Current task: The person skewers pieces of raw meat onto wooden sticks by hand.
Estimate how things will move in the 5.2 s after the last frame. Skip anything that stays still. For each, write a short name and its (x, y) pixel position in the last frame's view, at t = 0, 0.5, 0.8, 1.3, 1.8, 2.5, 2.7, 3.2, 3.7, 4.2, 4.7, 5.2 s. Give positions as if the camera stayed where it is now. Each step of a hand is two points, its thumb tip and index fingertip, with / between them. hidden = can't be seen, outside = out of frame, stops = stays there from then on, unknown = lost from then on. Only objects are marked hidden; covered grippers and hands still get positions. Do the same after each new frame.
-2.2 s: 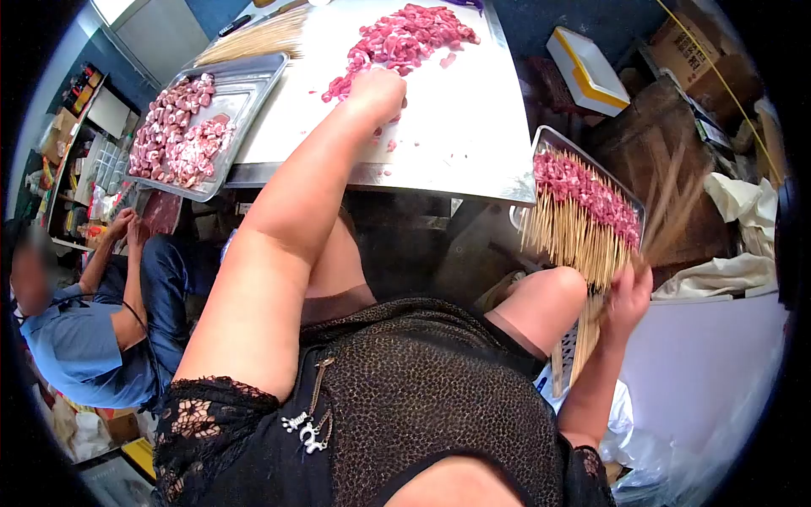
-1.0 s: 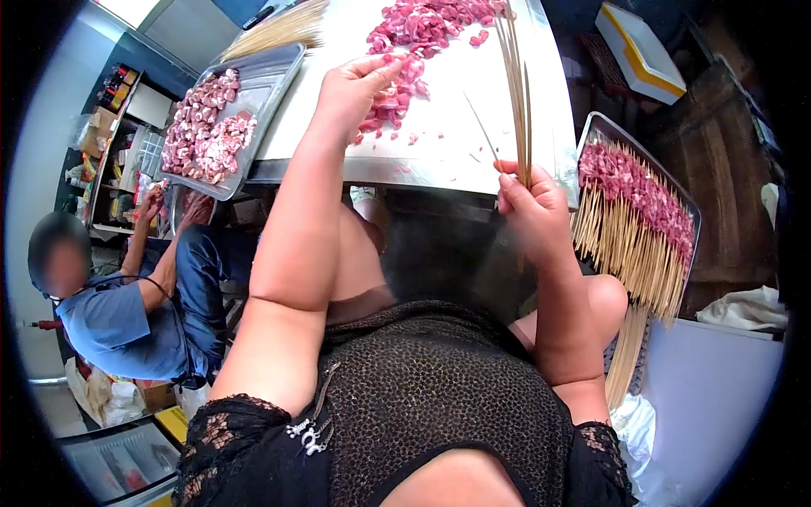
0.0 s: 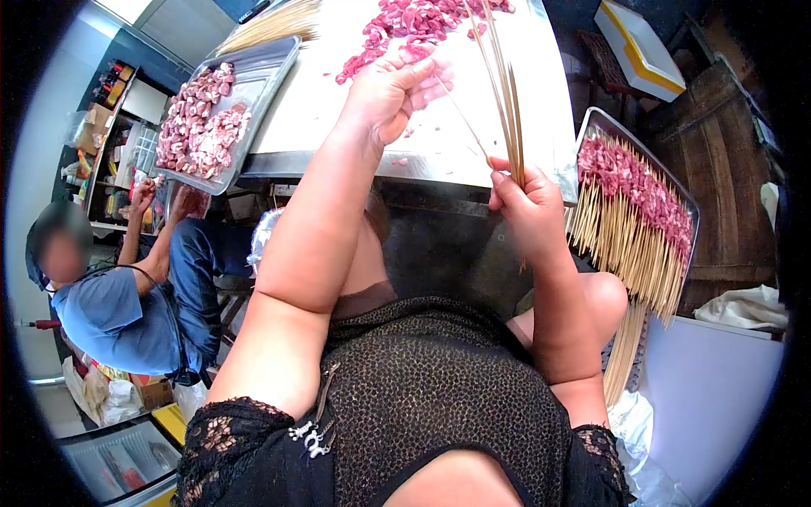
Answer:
bundle of wooden skewers: (514, 118) (515, 117) (522, 118) (520, 120) (526, 119) (532, 121) (541, 117) (546, 113) (513, 118) (522, 121) stops
wooden skewer: (467, 118) (468, 116) (475, 116) (469, 116) (476, 113) (484, 117) (493, 112) (497, 108) (465, 113) (475, 117) (474, 119) (479, 111)
piece of red meat: (422, 53) (429, 58) (446, 68) (428, 54) (444, 66) (465, 81) (493, 112) (504, 126) (478, 133) (486, 136) (486, 138) (489, 131)
piece of red meat: hidden hidden hidden hidden hidden hidden hidden hidden (419, 51) (431, 54) (442, 60) (461, 80)
left hand: (428, 59)/(435, 51) (438, 64)/(444, 53) (459, 78)/(464, 68) (433, 56)/(441, 52) (448, 67)/(460, 68) (454, 75)/(473, 75) (483, 104)/(502, 107) (405, 85)/(415, 82) (416, 55)/(430, 53) (426, 50)/(441, 51) (434, 54)/(448, 57) (458, 77)/(474, 81)

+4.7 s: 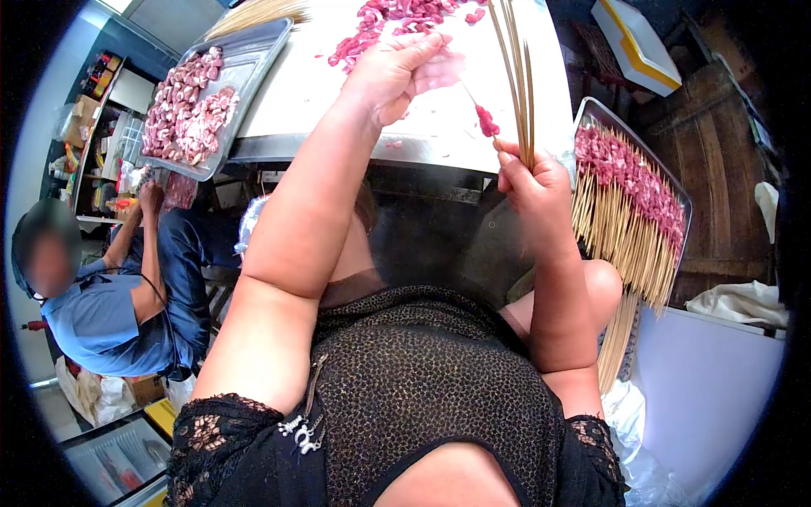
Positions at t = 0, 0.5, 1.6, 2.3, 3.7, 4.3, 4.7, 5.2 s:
bundle of wooden skewers: (523, 108) (526, 105) (546, 93) (490, 101) (492, 104) (496, 102) (508, 100) (498, 104)
wooden skewer: (474, 101) (480, 94) (485, 67) (430, 95) (432, 98) (441, 94) (444, 90) (440, 99)
piece of red meat: (487, 122) (489, 115) (496, 89) (448, 113) (449, 117) (455, 112) (460, 109) (456, 116)
piece of red meat: (442, 41) (461, 61) (485, 67) (432, 96) (433, 100) (441, 94) (444, 90) (440, 99)
piece of red meat: hidden hidden (347, 74) (365, 38) (375, 30) (379, 31) (383, 25) (378, 22)
left hand: (434, 35)/(449, 38) (459, 58)/(475, 63) (361, 77)/(360, 82) (348, 34)/(369, 35) (365, 29)/(376, 26) (386, 37)/(392, 31) (378, 29)/(391, 25) (369, 25)/(385, 21)
right hand: (506, 157)/(495, 147) (505, 150)/(497, 139) (516, 147)/(509, 134) (481, 164)/(472, 154) (487, 167)/(477, 157) stops

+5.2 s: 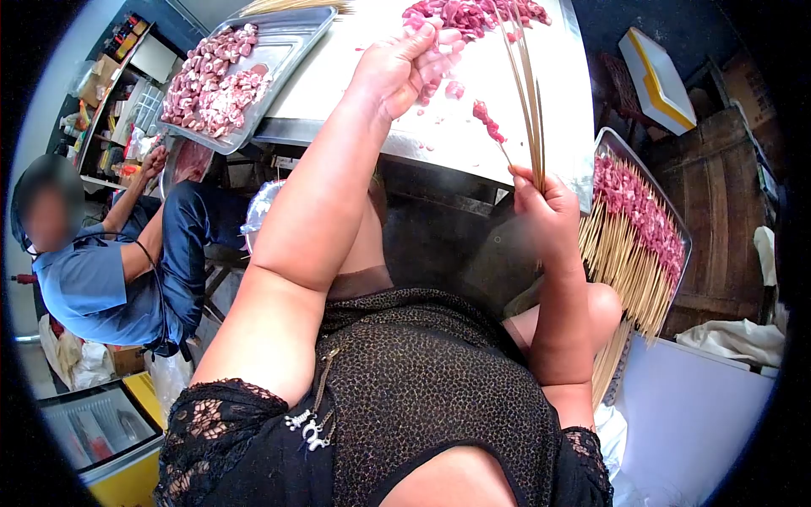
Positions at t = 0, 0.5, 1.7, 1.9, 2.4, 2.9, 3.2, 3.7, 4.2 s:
bundle of wooden skewers: (533, 124) (539, 124) (566, 117) (584, 118) (570, 123) (565, 124) (563, 122) (523, 119) (524, 121)
wooden skewer: (480, 110) (483, 109) (507, 85) (528, 80) (512, 91) (507, 93) (504, 91) (462, 106) (468, 108)
piece of red meat: (493, 129) (496, 128) (516, 106) (536, 104) (521, 114) (517, 115) (515, 113) (479, 128) (483, 129)
piece of red meat: (480, 110) (483, 109) (507, 84) (528, 77) (512, 91) (507, 93) (504, 91) (465, 110) (470, 109)
piece of red meat: (435, 27) (447, 35) (497, 58) (519, 49) (504, 67) (499, 71) (496, 68) (453, 88) (456, 87)
piece of red meat: hidden hidden hidden hidden hidden hidden (420, 90) (414, 42) (424, 44)
left hand: (427, 29)/(441, 27) (437, 34)/(455, 35) (466, 48)/(479, 55) (457, 57)/(457, 60) (445, 72)/(448, 70) (365, 70)/(380, 46) (419, 93)/(422, 85) (405, 39)/(424, 42) (414, 37)/(432, 39)
right hand: (519, 180)/(511, 171) (518, 180)/(511, 168) (534, 162)/(524, 152) (550, 158)/(540, 146) (541, 168)/(531, 156) (538, 170)/(528, 160) (535, 169)/(526, 157) (510, 179)/(500, 171) (509, 178)/(500, 170)

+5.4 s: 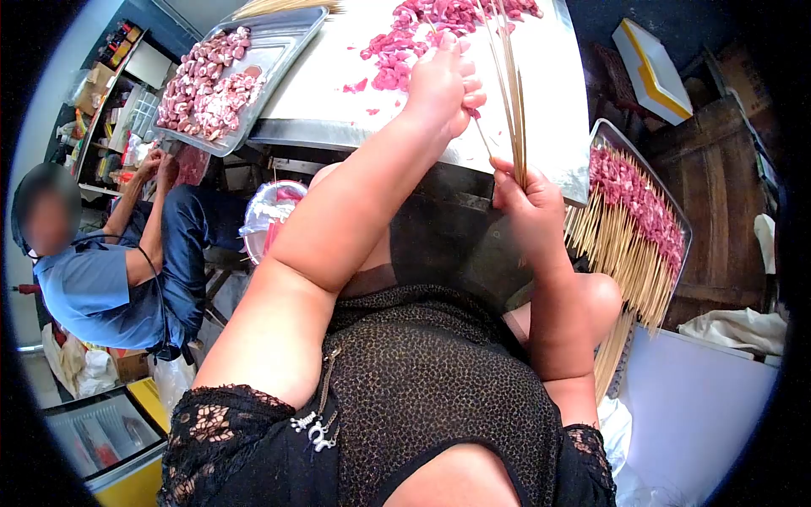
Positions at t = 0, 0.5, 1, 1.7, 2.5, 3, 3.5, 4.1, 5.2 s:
bundle of wooden skewers: (516, 120) (585, 117) (569, 108) (529, 115) (537, 112) (538, 115) (539, 115) (528, 120) (564, 116)
wooden skewer: (468, 101) (529, 79) (548, 124) stops
wooden skewer: hidden hidden hidden (486, 114) (481, 119) (479, 122) (481, 114) (471, 110) (503, 85)
piece of red meat: (474, 113) (538, 98) (547, 123) stops
piece of red meat: hidden (529, 79) (538, 107) stops
piece of red meat: hidden (520, 52) (530, 89) stops
piece of red meat: (446, 44) (508, 33) (523, 76) stops
piece of red meat: hidden hidden hidden (409, 29) (421, 37) (423, 44) (423, 31) (431, 29) (506, 98)
left hand: (449, 37)/(469, 48) outside/(395, 6) (367, 88)/(358, 81) (410, 28)/(421, 36) (417, 33)/(423, 34) (428, 50)/(435, 46) (417, 27)/(437, 34) (426, 27)/(443, 30) (414, 44)/(415, 39)
right hand: (501, 176)/(493, 163) (563, 169)/(557, 155) (557, 166)/(536, 162) (509, 166)/(501, 161) (516, 172)/(511, 162) (518, 178)/(511, 167) (516, 174)/(512, 164) (501, 170)/(496, 160) (524, 156)/(521, 145)

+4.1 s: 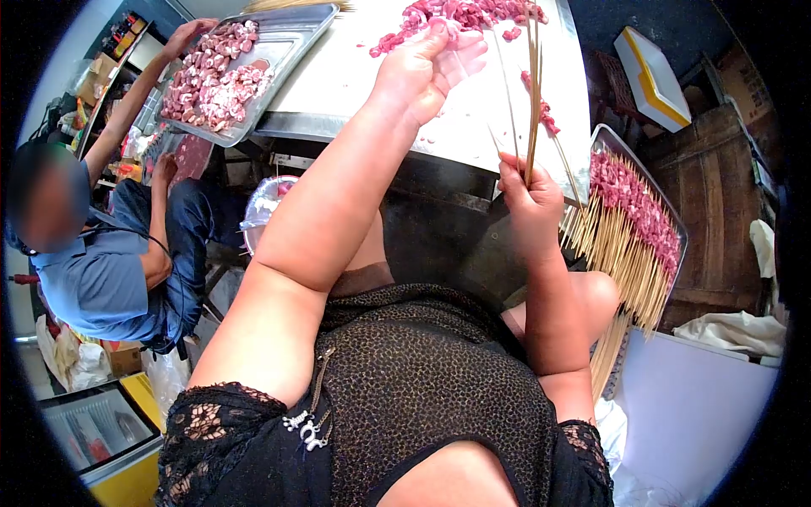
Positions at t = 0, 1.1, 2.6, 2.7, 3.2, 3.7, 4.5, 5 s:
bundle of wooden skewers: (533, 120) (568, 118) (552, 114) (552, 115) (558, 119) (556, 114) (560, 116) (553, 115)
wooden skewer: (479, 109) (510, 86) (494, 92) (494, 92) (503, 93) (499, 93) (506, 88) (498, 93)
piece of red meat: (444, 29) (512, 99) (498, 103) (498, 104) (506, 105) (504, 105) (508, 100) (502, 103)
pale fatty meat piece: hidden hidden hidden hidden hidden hidden (428, 18) (437, 38)
left hand: (439, 27)/(455, 31) (424, 43)/(425, 39) (386, 47)/(387, 29) (385, 44)/(386, 28) (406, 43)/(413, 21) (384, 64)/(386, 51) (427, 10)/(432, 21) (433, 29)/(430, 23)
right hand: (506, 168)/(501, 158) (528, 154)/(526, 144) (518, 159)/(514, 148) stops

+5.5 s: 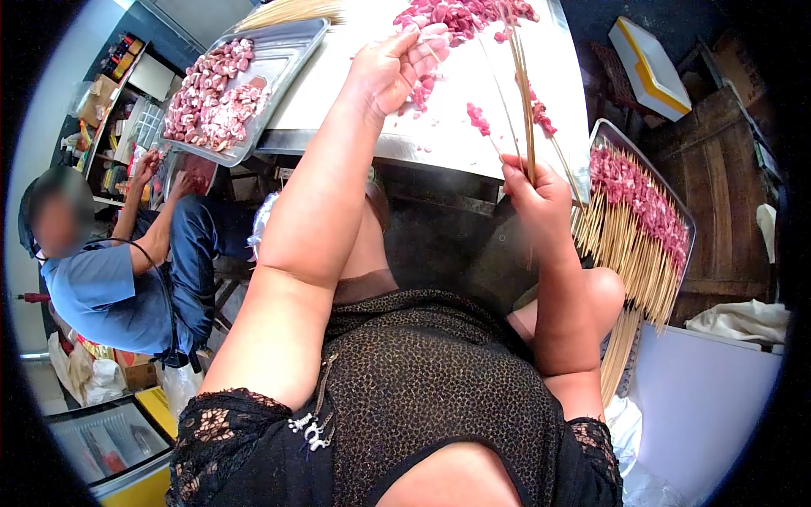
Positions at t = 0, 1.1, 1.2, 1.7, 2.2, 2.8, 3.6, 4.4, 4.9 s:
bundle of wooden skewers: (527, 114) (556, 115) (560, 116) (543, 116) (530, 114) (535, 115) stops
wooden skewer: (473, 109) (498, 98) (502, 97) (489, 106) (474, 109) stops
piece of red meat: (479, 119) (504, 110) (507, 109) (494, 116) (479, 118) stops
pale fatty meat piece: (430, 33) (438, 40) (437, 44) (439, 54) (410, 22) (421, 27) (427, 30) (441, 44) (438, 49)
left hand: (411, 30)/(432, 30) (428, 39)/(439, 36) (432, 42)/(440, 37) (437, 55)/(438, 41) (400, 24)/(422, 28) (410, 28)/(429, 28) (414, 32)/(435, 30) stops
right hand: (508, 169)/(503, 160) (528, 166)/(522, 157) (531, 165)/(525, 156) (521, 169)/(516, 158) (512, 167)/(506, 159) stops

